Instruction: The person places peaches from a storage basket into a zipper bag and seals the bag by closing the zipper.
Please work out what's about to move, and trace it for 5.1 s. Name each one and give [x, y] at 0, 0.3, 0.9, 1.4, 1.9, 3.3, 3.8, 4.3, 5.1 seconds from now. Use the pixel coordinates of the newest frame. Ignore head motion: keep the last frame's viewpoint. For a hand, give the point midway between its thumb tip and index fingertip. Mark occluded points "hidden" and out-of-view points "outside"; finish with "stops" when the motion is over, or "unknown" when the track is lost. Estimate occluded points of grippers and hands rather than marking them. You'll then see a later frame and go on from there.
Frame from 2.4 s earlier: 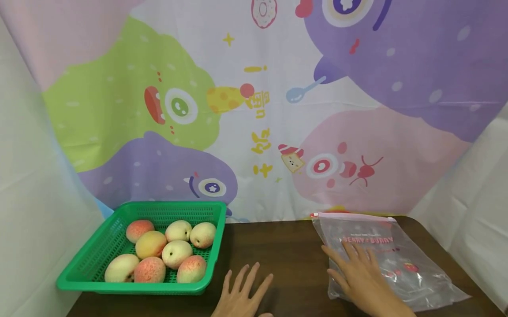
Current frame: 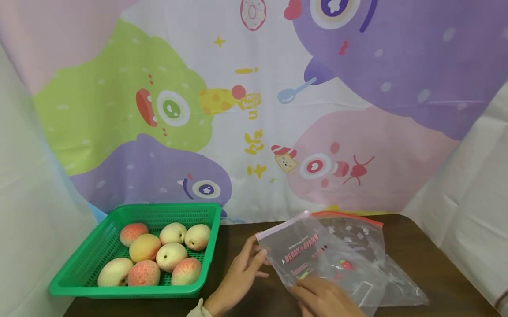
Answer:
clear zipper bag with pink zipper: [324, 267] [314, 267] [318, 266] [324, 269] [333, 270] [308, 269] [304, 276] [302, 282] [305, 282]
left hand: [262, 237] [259, 235] [273, 254] [284, 262] [302, 284] [284, 304] [285, 308] [273, 305] [279, 314]
right hand: [291, 289] [286, 299] [292, 280] [297, 243] [288, 256] [313, 260] [322, 282] [321, 264] [307, 275]

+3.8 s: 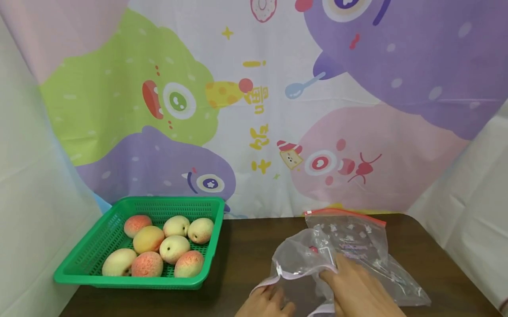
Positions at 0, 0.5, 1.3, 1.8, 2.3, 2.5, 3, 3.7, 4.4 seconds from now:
left hand: [286, 304] [275, 301] [281, 310] [282, 307] [285, 293] [275, 281] [254, 260] [211, 233] [203, 237]
right hand: [325, 279] [325, 262] [310, 272] [311, 267] [315, 266] stops

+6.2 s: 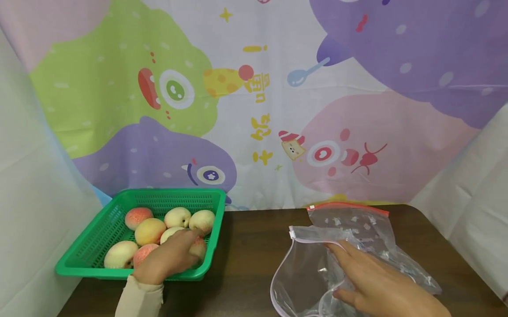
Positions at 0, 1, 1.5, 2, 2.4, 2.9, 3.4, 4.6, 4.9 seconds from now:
clear zipper bag with pink zipper: [317, 275] [318, 273] [317, 272] [317, 272] [315, 271] [313, 268] [309, 266] stops
red and yellow peach: hidden [197, 242] [203, 242] [217, 240] [232, 245] [248, 254] [256, 261] [277, 284] [276, 285]
right hand: [320, 259] [323, 257] [323, 256] [322, 256] [322, 254] [320, 252] [316, 251] [307, 263] [307, 264]

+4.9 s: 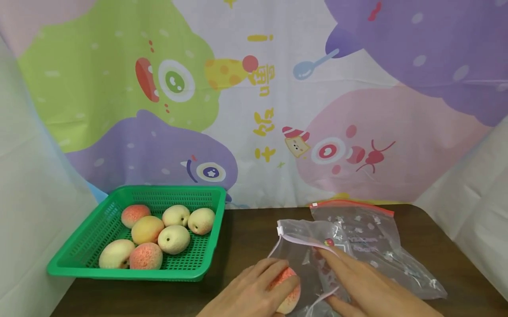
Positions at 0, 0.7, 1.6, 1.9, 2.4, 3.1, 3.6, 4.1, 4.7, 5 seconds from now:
red and yellow peach: [282, 290] [275, 291] [326, 295] stops
left hand: [291, 291] [281, 291] [271, 284] [273, 286] [276, 291] [269, 278] [261, 261] [245, 245] [232, 234] [216, 227]
right hand: [313, 267] [311, 268] [314, 261] [327, 255] [325, 259] [321, 257] stops

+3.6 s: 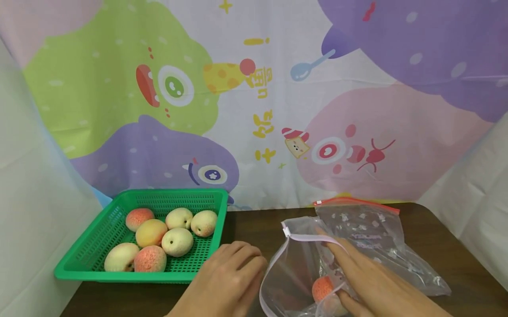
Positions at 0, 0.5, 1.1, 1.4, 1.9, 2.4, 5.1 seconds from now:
red speckled peach: [150, 260] [150, 260] [150, 260] [150, 260] [150, 256] [150, 254] [145, 251]
left hand: [261, 262] [246, 246] [233, 235] [218, 228] [185, 238] [163, 247] [157, 237]

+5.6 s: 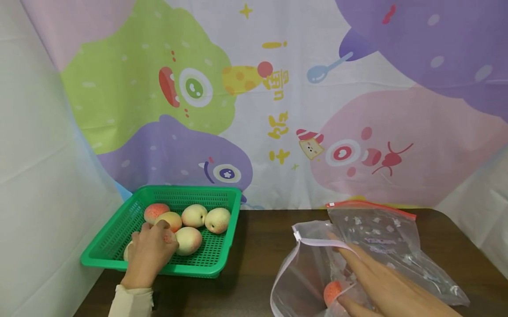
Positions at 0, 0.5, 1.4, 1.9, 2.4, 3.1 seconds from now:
red speckled peach: [162, 243] [163, 241] [171, 232] [212, 224] [236, 231] [249, 247]
left hand: [172, 230] [173, 228] [183, 223] [221, 223] [245, 233] [257, 253]
right hand: [322, 263] [326, 257] [338, 261] [337, 261] [334, 264] [332, 264]

